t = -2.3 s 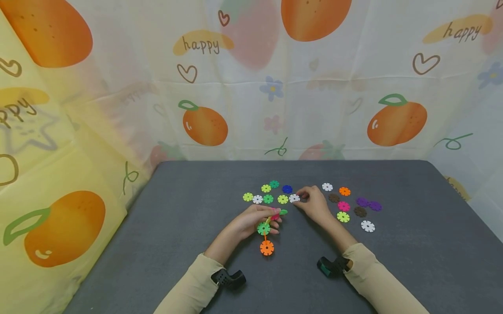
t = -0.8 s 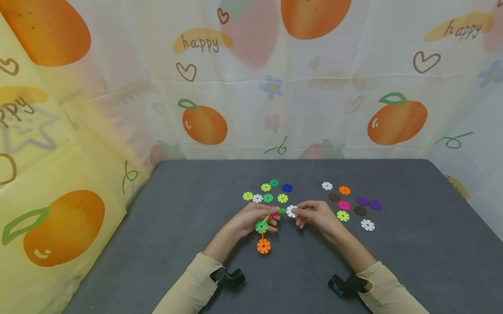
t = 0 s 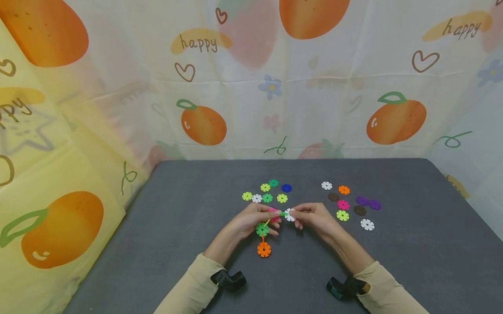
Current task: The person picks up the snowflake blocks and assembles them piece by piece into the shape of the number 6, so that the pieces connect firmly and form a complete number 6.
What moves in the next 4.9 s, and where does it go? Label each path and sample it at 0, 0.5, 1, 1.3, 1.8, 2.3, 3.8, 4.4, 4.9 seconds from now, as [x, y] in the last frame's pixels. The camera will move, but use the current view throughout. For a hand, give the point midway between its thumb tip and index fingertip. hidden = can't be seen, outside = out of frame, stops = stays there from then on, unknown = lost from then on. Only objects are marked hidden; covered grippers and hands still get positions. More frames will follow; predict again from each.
white snowflake block: [289, 215] [291, 210] [291, 209] [289, 213] [288, 213] [285, 210] [281, 207] [280, 209] [280, 211]
yellow-green snowflake block: [282, 198] [282, 198] [282, 198] [282, 198] [282, 198] [282, 198] [292, 207] [290, 211] [288, 211]
left hand: [276, 214] [273, 207] [274, 209] [277, 210] [276, 211] [273, 208] [269, 206] [272, 208] [274, 212]
right hand: [285, 212] [286, 207] [287, 207] [284, 211] [285, 201] [281, 198] [290, 206] [287, 210] [285, 214]

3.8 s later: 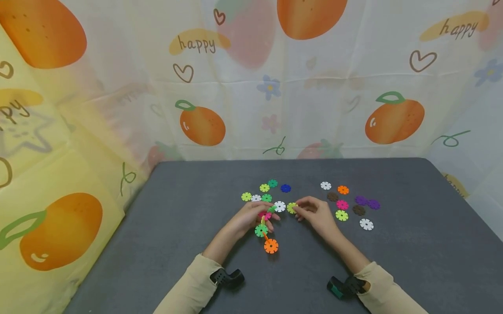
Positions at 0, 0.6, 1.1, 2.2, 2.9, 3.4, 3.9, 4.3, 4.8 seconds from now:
blue snowflake block: [285, 188] [285, 188] [285, 188] [285, 188] [285, 188] [286, 190] [291, 196] [293, 205] [294, 212]
right hand: [289, 206] [286, 210] [284, 214] [281, 204] [284, 190] [281, 191] [286, 195] [289, 204] [291, 211]

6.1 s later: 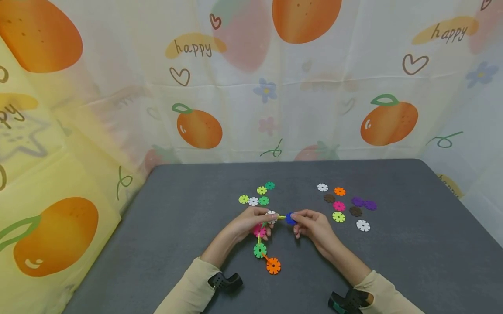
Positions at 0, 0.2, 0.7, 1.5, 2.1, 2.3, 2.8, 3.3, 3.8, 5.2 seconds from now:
multicolored snowflake block chain: [259, 235] [259, 235] [260, 235] [251, 228] [255, 229] [255, 230] [257, 234] [264, 238] [261, 235] [241, 235]
white snowflake block: [271, 216] [271, 216] [271, 216] [264, 210] [268, 213] [269, 214] [271, 217] [276, 220] [271, 219] [244, 216]
yellow-green snowflake block: [281, 217] [281, 218] [281, 217] [273, 208] [278, 211] [279, 213] [281, 216] [286, 219] [278, 215] [250, 209]
blue snowflake block: [291, 219] [292, 220] [288, 221] [296, 209] [291, 213] [290, 213] [290, 218] [294, 221] [286, 214] [258, 205]
left hand: [272, 219] [274, 219] [275, 218] [269, 209] [271, 210] [272, 212] [273, 218] [278, 220] [275, 213] [253, 203]
right hand: [286, 215] [286, 216] [284, 217] [291, 207] [287, 209] [287, 210] [285, 214] [286, 214] [287, 213] [253, 220]

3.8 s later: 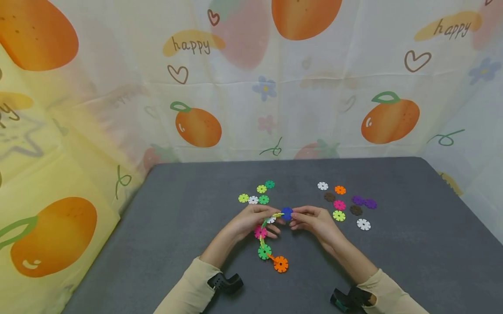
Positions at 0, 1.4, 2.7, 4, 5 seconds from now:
multicolored snowflake block chain: [261, 235] [240, 234] [250, 239] [256, 241] [255, 240]
white snowflake block: [271, 218] [244, 216] [253, 221] [260, 224] [256, 223]
yellow-green snowflake block: [278, 215] [250, 208] [262, 213] [267, 217] [261, 215]
blue snowflake block: [286, 214] [258, 204] [269, 212] [275, 215] [269, 212]
orange snowflake block: hidden [255, 224] [283, 213] [285, 214] [276, 210]
left hand: [275, 212] [253, 202] [264, 209] [272, 212] [266, 208]
right hand: [287, 213] [253, 219] [280, 213] [280, 217] [274, 216]

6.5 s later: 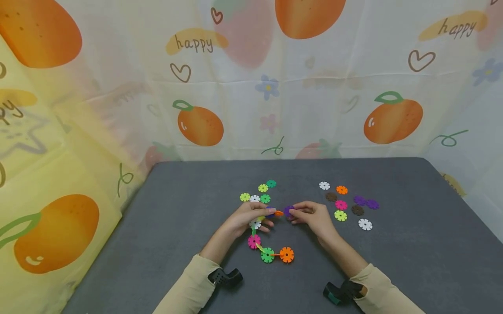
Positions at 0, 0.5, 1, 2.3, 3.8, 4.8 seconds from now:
right hand: [286, 209] [284, 211] [283, 215] [283, 212] [281, 203] [263, 196]

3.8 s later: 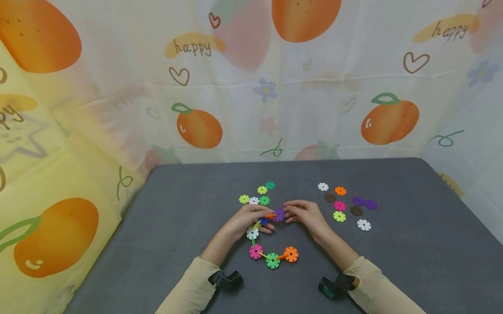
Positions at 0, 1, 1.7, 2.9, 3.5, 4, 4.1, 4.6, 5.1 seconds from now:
multicolored snowflake block chain: [256, 251] [256, 252] [256, 252] [256, 253] [259, 255] [263, 259] [264, 259] [265, 257] [263, 254]
green snowflake block: [264, 200] [264, 200] [271, 202] [289, 216] [288, 217] [289, 218] [288, 218] [288, 212] [290, 212]
right hand: [280, 204] [262, 198] [267, 200] [286, 216] [286, 219] [285, 222] [285, 222] [285, 214] [287, 213]

